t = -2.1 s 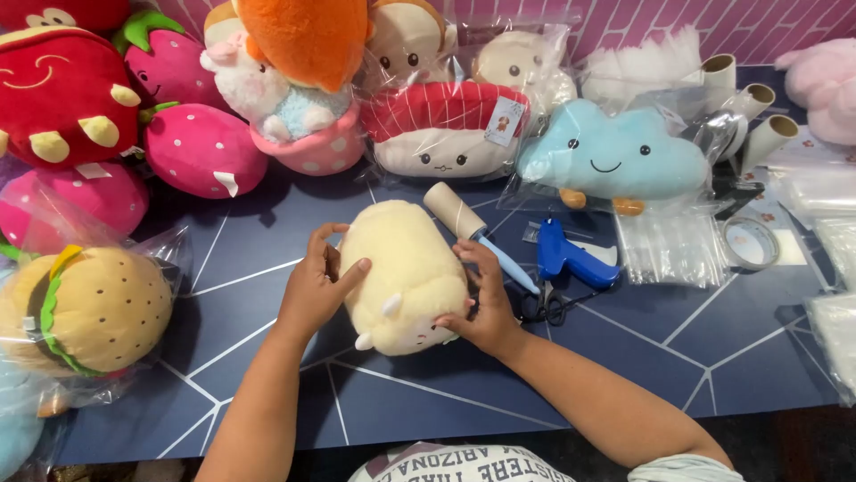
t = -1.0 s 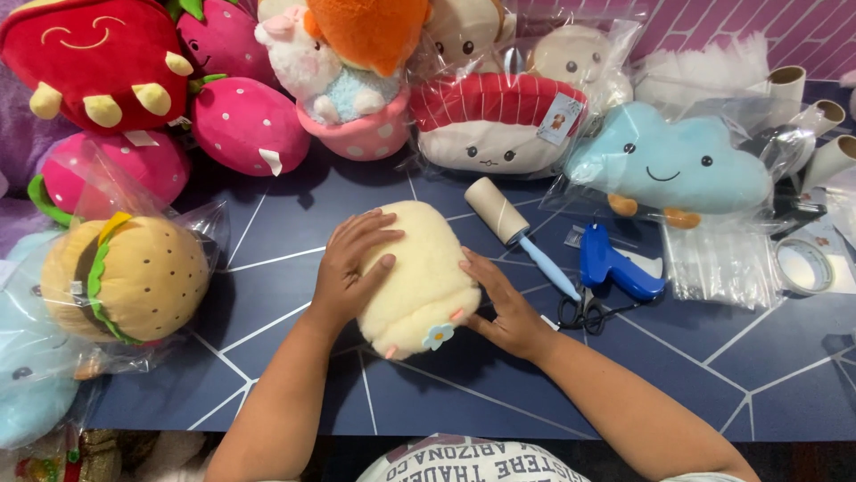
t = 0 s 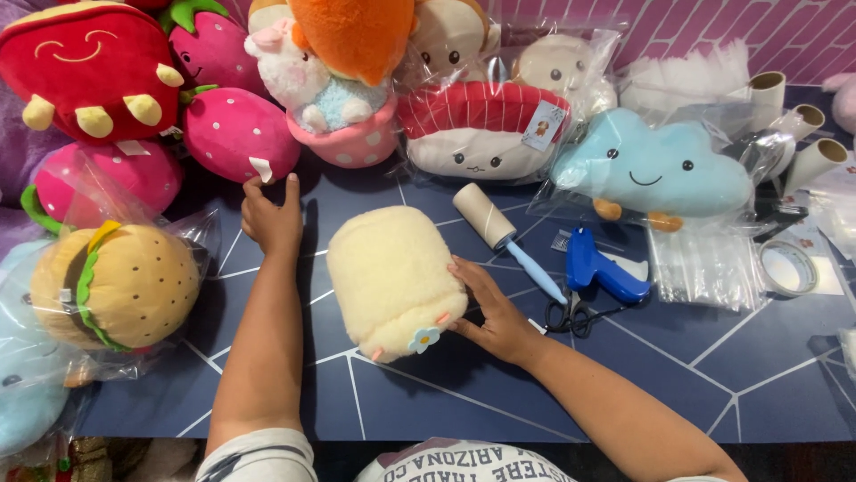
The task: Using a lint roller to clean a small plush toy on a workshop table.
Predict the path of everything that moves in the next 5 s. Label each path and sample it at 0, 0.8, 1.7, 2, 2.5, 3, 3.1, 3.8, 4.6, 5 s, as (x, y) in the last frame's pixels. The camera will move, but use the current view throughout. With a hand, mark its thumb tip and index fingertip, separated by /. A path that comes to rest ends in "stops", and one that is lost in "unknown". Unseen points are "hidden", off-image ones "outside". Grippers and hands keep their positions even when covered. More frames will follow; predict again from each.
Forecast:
cream plush toy with blue flower: (395, 283) (397, 281) (400, 279) (415, 282) (428, 278) (423, 287) (422, 291) (420, 319) (419, 306) (419, 307)
lint roller with light blue handle: (498, 233) (498, 233) (498, 233) (498, 233) (497, 231) (492, 283) (492, 324) (491, 307) (489, 316) (488, 315)
left hand: (291, 178)/(265, 183) (275, 173)/(244, 185) (332, 231)/(327, 224) (376, 256)/(360, 216) (401, 247)/(386, 212) (394, 246)/(399, 200) (396, 254)/(404, 208) (404, 268)/(415, 231) (393, 259)/(399, 227) (392, 257)/(399, 226)
right hand: (448, 323)/(451, 267) (448, 324)/(450, 268) (444, 325)/(454, 257) (478, 300)/(467, 264) (528, 272)/(523, 246) (518, 272)/(527, 293) (511, 283)/(527, 308) (517, 274)/(528, 305) (511, 281)/(517, 309) (514, 280)/(513, 306)

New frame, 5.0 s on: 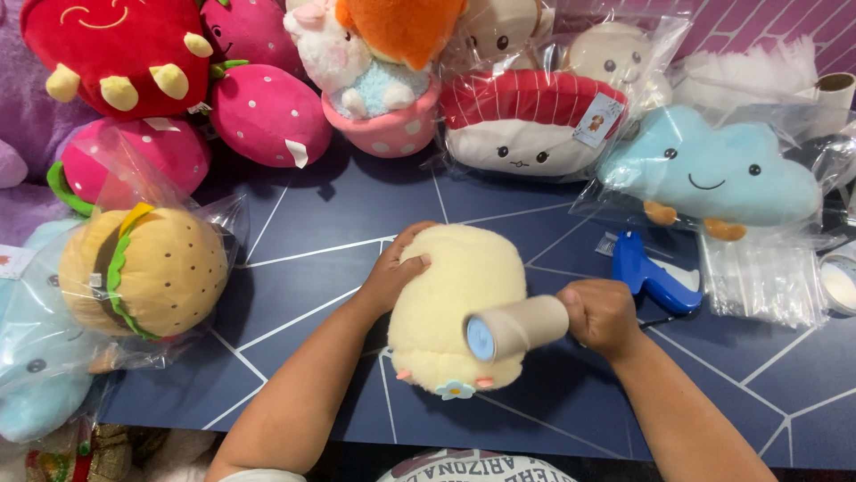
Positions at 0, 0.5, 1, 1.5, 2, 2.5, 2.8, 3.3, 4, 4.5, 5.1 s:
cream plush toy with blue flower: (457, 309) (455, 307) (456, 296) (458, 296) (476, 306) (492, 317) (487, 317) (465, 303) (440, 299) (438, 305) (443, 280)
lint roller with light blue handle: (534, 323) (530, 341) (528, 308) (557, 231) (572, 253) (565, 258) (605, 230) (527, 285) (513, 283) (512, 284) (508, 290)
left hand: (432, 257)/(438, 224) (429, 254)/(436, 222) (423, 245)/(425, 214) (418, 245)/(420, 214) (441, 256)/(441, 221) (462, 272)/(458, 231) (455, 273)/(453, 233) (421, 254)/(429, 220) (395, 259)/(410, 239) (390, 248)/(405, 248) (398, 279)/(409, 202)
right hand: (567, 288)/(560, 315) (560, 294)/(571, 326) (562, 281)/(573, 316) (598, 246)/(566, 281) (538, 282)/(538, 266) (533, 285)/(535, 279) (568, 259)/(563, 258) (551, 301)/(540, 295) (527, 313)/(524, 300) (519, 324)/(502, 303) (528, 313)/(516, 294)

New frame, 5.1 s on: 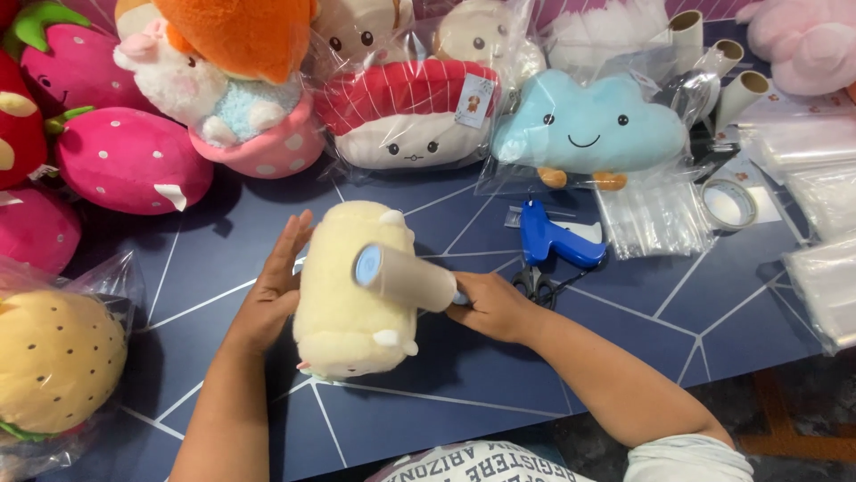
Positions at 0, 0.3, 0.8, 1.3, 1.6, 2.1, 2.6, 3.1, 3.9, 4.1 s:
cream plush toy with blue flower: (354, 291) (347, 290) (341, 282) (337, 282) (335, 282) (339, 280) (335, 283) (333, 283) (360, 287) (371, 293)
lint roller with light blue handle: (421, 284) (412, 323) (397, 332) (391, 335) (424, 246) (429, 241) (417, 259) (414, 265) (464, 221) (459, 224)
left hand: (307, 301)/(299, 220) (274, 290)/(306, 253) (287, 283)/(297, 217) (264, 266)/(292, 244) (283, 269)/(283, 226) (278, 268)/(298, 245) (291, 262)/(287, 234) (285, 266)/(289, 230) (309, 266)/(312, 235) (325, 267)/(329, 238)
right hand: (445, 302)/(433, 285) (435, 329)/(426, 315) (428, 337)/(424, 322) (429, 338)/(418, 318) (447, 287)/(446, 278) (451, 284)/(452, 278) (438, 299)/(443, 289) (438, 307)/(440, 294) (441, 277)/(447, 264) (433, 273)/(450, 275)

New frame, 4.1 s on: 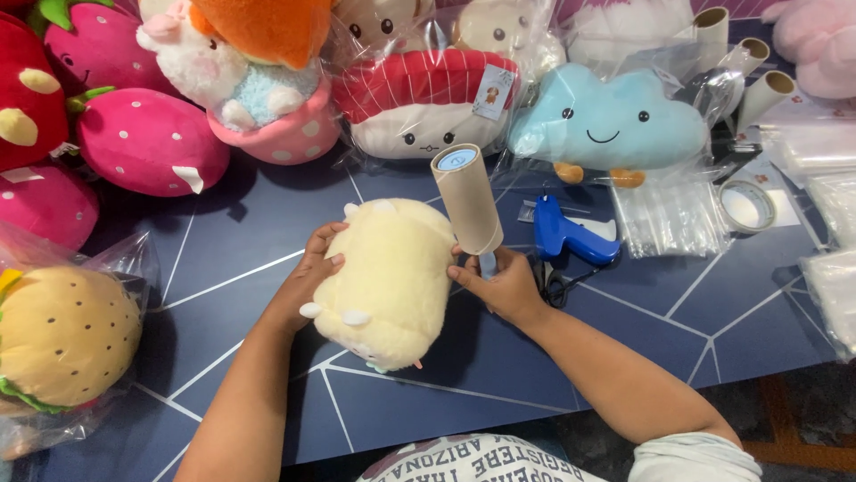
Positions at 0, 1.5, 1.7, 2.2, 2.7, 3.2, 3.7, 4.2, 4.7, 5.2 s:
cream plush toy with blue flower: (384, 283) (377, 281) (368, 280) (359, 279) (361, 274) (354, 273) (336, 272) (350, 257) (354, 260) (390, 252)
lint roller with light blue handle: (473, 217) (543, 168) (470, 208) (435, 239) (438, 227) (437, 228) (432, 237) (420, 255) (416, 265) (454, 207)
left hand: (339, 255)/(343, 226) (326, 258)/(331, 220) (316, 265)/(323, 214) (299, 254)/(334, 233) (324, 257)/(330, 219) (306, 263)/(336, 247) (294, 257)/(300, 217) (294, 245)/(307, 234) (300, 250)/(300, 202) (321, 262)/(324, 205)
right hand: (446, 265)/(463, 267) (504, 205)/(500, 217) (484, 241)/(488, 264) (456, 271)/(457, 273) (457, 261)/(451, 264) (461, 260)/(455, 255) (456, 265)/(456, 267) (446, 279)/(448, 268) (442, 283)/(446, 276) (469, 242)/(461, 230)

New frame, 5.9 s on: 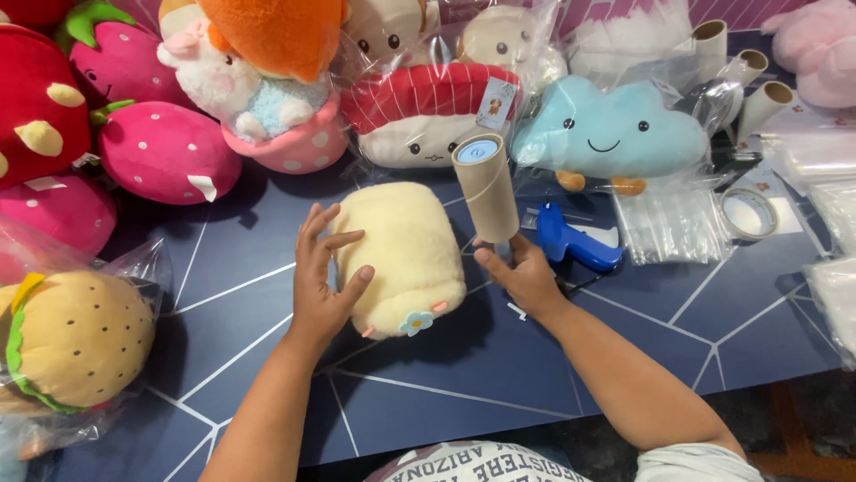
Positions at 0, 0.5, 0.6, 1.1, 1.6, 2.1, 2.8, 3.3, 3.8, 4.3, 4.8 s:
lint roller with light blue handle: (491, 205) (467, 237) (463, 240) (463, 240) (463, 239) (462, 241) (463, 241) (462, 243) (461, 242) (462, 243) (469, 221)
left hand: (374, 267)/(362, 237) (409, 254)/(406, 235) (405, 245)/(405, 236) (313, 201)/(320, 205) (397, 236)/(398, 227) (396, 243)/(395, 235) (390, 249)/(394, 236) (396, 250)/(392, 240) (381, 242)/(382, 237) (340, 197)/(350, 199) (409, 265)/(360, 198)
right hand: (476, 253)/(478, 245) (455, 276)/(461, 268) (453, 276)/(462, 270) (451, 273)/(460, 268) (454, 272)/(461, 269) (450, 276)/(460, 270) (451, 275)/(460, 273) (450, 274)/(459, 272) (452, 277)/(462, 273) (451, 276)/(462, 273) (501, 254)/(485, 240)

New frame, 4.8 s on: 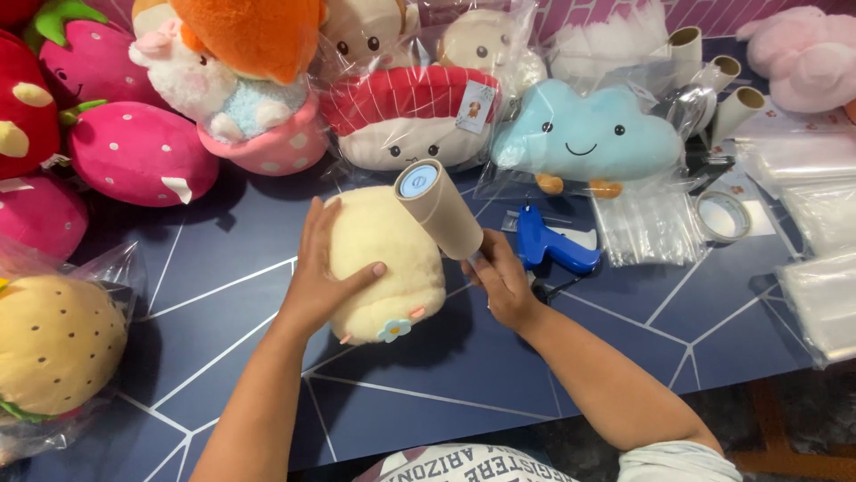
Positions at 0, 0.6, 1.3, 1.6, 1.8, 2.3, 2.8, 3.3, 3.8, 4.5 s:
cream plush toy with blue flower: (385, 264) (379, 268) (383, 278) stops
lint roller with light blue handle: (449, 224) (413, 236) (392, 216) (398, 250) (395, 255) (406, 275) (392, 235) (397, 264) (393, 241) (392, 234)
left hand: (388, 268)/(339, 201) (327, 246)/(304, 206) (328, 248)/(325, 209) (327, 245)/(327, 210) (323, 247)/(325, 212) (324, 247)/(326, 213) (316, 257)/(321, 227) (321, 249)/(323, 217) (315, 254)/(319, 224) (318, 255)/(320, 226)
right hand: (481, 257)/(465, 242) (459, 177)/(473, 181) (444, 174)/(468, 207) (443, 192)/(472, 218) (440, 206)/(467, 227) (445, 216)/(468, 233) (438, 198)/(462, 221) (441, 210)/(461, 231) (432, 204)/(454, 222) (435, 196)/(458, 220)

